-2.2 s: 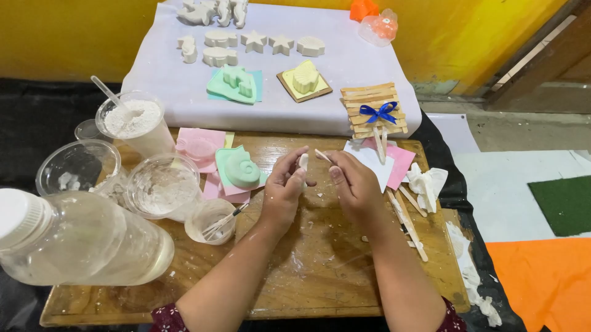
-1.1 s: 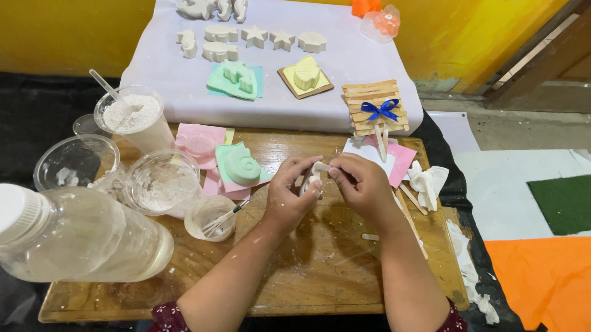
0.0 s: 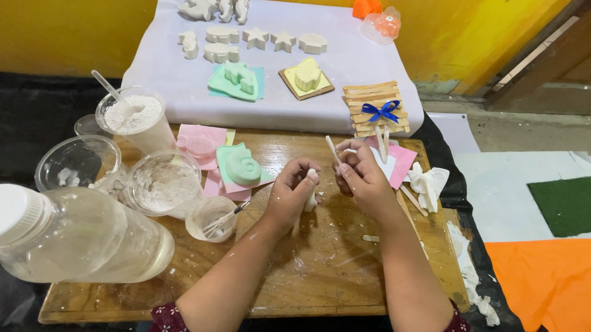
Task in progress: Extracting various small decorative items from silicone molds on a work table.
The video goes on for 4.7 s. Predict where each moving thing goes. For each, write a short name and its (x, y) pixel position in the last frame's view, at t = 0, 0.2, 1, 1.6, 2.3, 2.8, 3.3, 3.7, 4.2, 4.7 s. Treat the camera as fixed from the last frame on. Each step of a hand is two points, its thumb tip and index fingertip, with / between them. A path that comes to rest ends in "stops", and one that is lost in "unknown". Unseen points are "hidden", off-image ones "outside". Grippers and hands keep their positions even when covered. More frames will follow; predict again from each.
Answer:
white spiral shell plaster cast: (311, 188) (305, 189) (304, 186) (316, 173) (318, 183) stops
wooden craft stick: (338, 160) (339, 163) (334, 165) (332, 165) (327, 167) stops
left hand: (314, 177)/(318, 171) (298, 162)/(313, 173) (308, 186)/(302, 163) (324, 184)/(319, 163) (327, 193)/(320, 167) (330, 199)/(325, 171) stops
right hand: (344, 165)/(338, 150) (345, 168)/(340, 162) (336, 168)/(329, 162) (338, 167)/(330, 150) (334, 165)/(328, 156) (333, 171)/(334, 163) (332, 171)/(336, 167) (336, 165)/(340, 161) (335, 166)/(339, 163) (333, 169)/(338, 166)

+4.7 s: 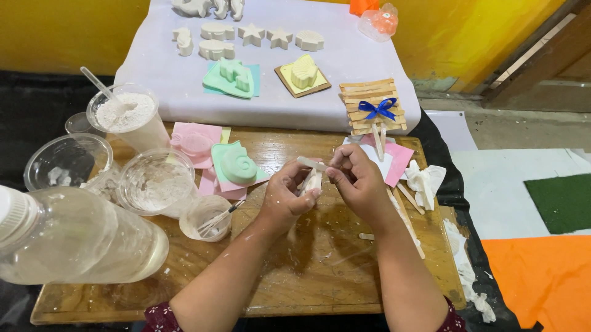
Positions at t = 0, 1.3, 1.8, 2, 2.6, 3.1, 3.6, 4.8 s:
wooden craft stick: (320, 167) (322, 178) (321, 174) (323, 169) (323, 174) (323, 177) stops
right hand: (329, 167)/(333, 164) (326, 179)/(330, 173) (333, 175)/(337, 168) (332, 171)/(336, 164) (330, 176)/(335, 165) (334, 178)/(338, 167) stops

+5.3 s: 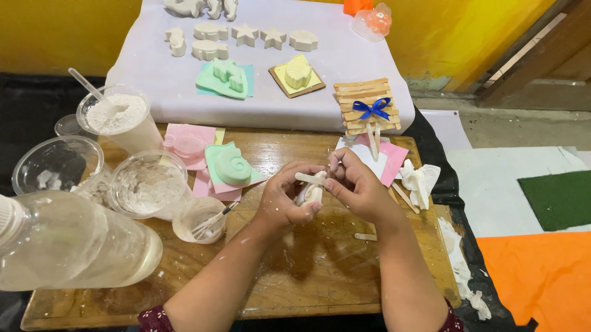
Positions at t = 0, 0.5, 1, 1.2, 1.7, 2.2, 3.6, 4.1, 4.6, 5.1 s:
wooden craft stick: (319, 182) (319, 183) (320, 178) (320, 177) (320, 180) (320, 183) (331, 161) (320, 165) (317, 171) (316, 170)
left hand: (323, 208)/(322, 171) (322, 207)/(320, 171) (319, 205)/(319, 171) (320, 205)/(320, 169) (321, 207)/(320, 171) (320, 207)/(320, 171) (319, 202)/(318, 166) (318, 198)/(314, 169) (317, 197)/(315, 166) (318, 195)/(313, 162)
right hand: (329, 183)/(334, 171) (330, 182)/(335, 171) (328, 179)/(336, 169) (330, 177)/(339, 167) (330, 179)/(339, 170) (329, 182)/(339, 173) (335, 174)/(339, 165) (326, 173)/(325, 173) stops

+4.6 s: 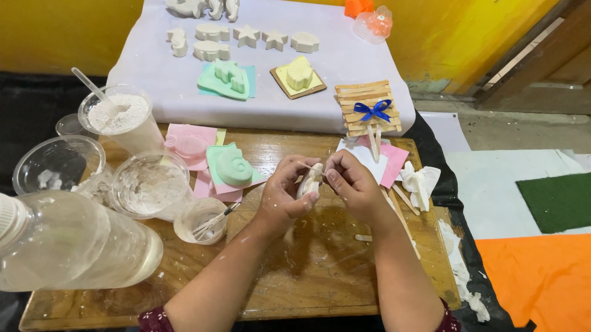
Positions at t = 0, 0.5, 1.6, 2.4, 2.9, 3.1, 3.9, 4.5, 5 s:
wooden craft stick: (319, 172) (317, 171) (352, 152) (352, 154) (347, 156) (337, 159) (339, 158) (335, 157) (354, 149)
left hand: (318, 198)/(316, 167) (320, 196)/(314, 163) (328, 205)/(308, 153) (323, 200)/(306, 156) (319, 193)/(299, 152) (323, 197)/(304, 153) (326, 199)/(315, 160) (315, 175)/(310, 160) (304, 166)/(300, 156)
right hand: (328, 171)/(325, 173) (324, 173)/(326, 174) (328, 167)/(339, 171) (340, 154)/(334, 165) (337, 156)/(334, 170) (319, 169)/(323, 165) (328, 168)/(327, 173) (319, 173)/(322, 169) (347, 156)/(343, 159)

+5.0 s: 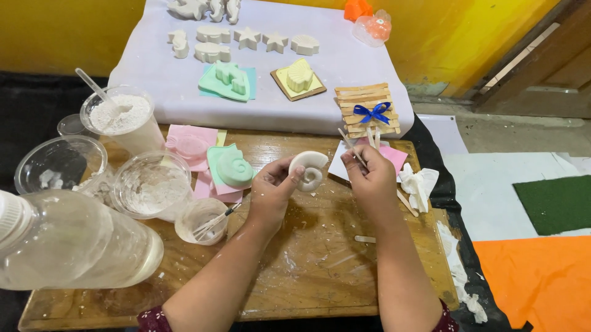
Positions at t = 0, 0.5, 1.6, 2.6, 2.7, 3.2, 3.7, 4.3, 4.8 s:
white spiral shell plaster cast: (308, 172) (298, 162) (307, 178) (310, 175) (310, 174) (308, 172) (308, 171) (311, 171) (313, 179)
wooden craft stick: (354, 150) (321, 165) (344, 150) (339, 162) (348, 157) (355, 157) (356, 158) (360, 154) (344, 163)
left hand: (304, 167)/(300, 157) (290, 160)/(287, 151) (301, 165)/(300, 164) (307, 169)/(304, 162) (305, 168)/(302, 160) (302, 165)/(300, 157) (300, 165)/(299, 157) (303, 166)/(302, 156) (310, 170)/(305, 164)
right hand: (347, 157)/(343, 161) (331, 166)/(327, 169) (340, 158)/(339, 155) (331, 165)/(335, 165) (340, 162)/(341, 163) (346, 160)/(347, 160) (345, 163)/(347, 162) (351, 154)/(351, 151) (323, 159)/(328, 162)

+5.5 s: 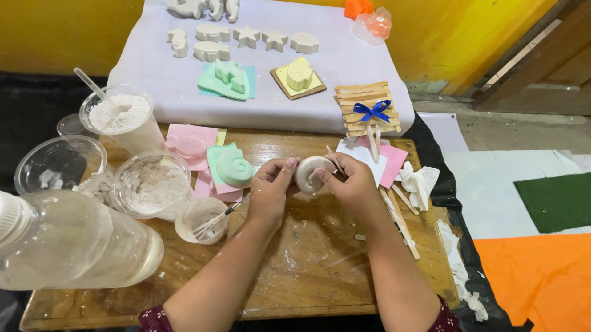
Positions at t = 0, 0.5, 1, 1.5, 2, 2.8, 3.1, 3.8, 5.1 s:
white spiral shell plaster cast: (314, 174) (319, 172) (308, 160) (301, 156) (272, 23) (253, 39) (254, 41) (259, 34) (259, 34)
wooden craft stick: (335, 160) (348, 158) (368, 147) (315, 155) (279, 6) hidden hidden (357, 135) hidden
left hand: (292, 161)/(297, 165) (313, 174)/(311, 165) (301, 167)/(299, 160) (302, 164)/(295, 154) (303, 171)/(297, 194) (291, 176)/(302, 181) (288, 176)/(302, 180) (294, 170)/(295, 159) (302, 175)/(306, 169)
right hand: (318, 171)/(319, 164) (324, 167)/(327, 164) (350, 151)/(346, 160) (301, 177)/(307, 136) (279, 56)/(280, 8) (253, 57)/(260, 25) (257, 60)/(262, 30) (374, 141)/(369, 157) (287, 70)/(311, 74)

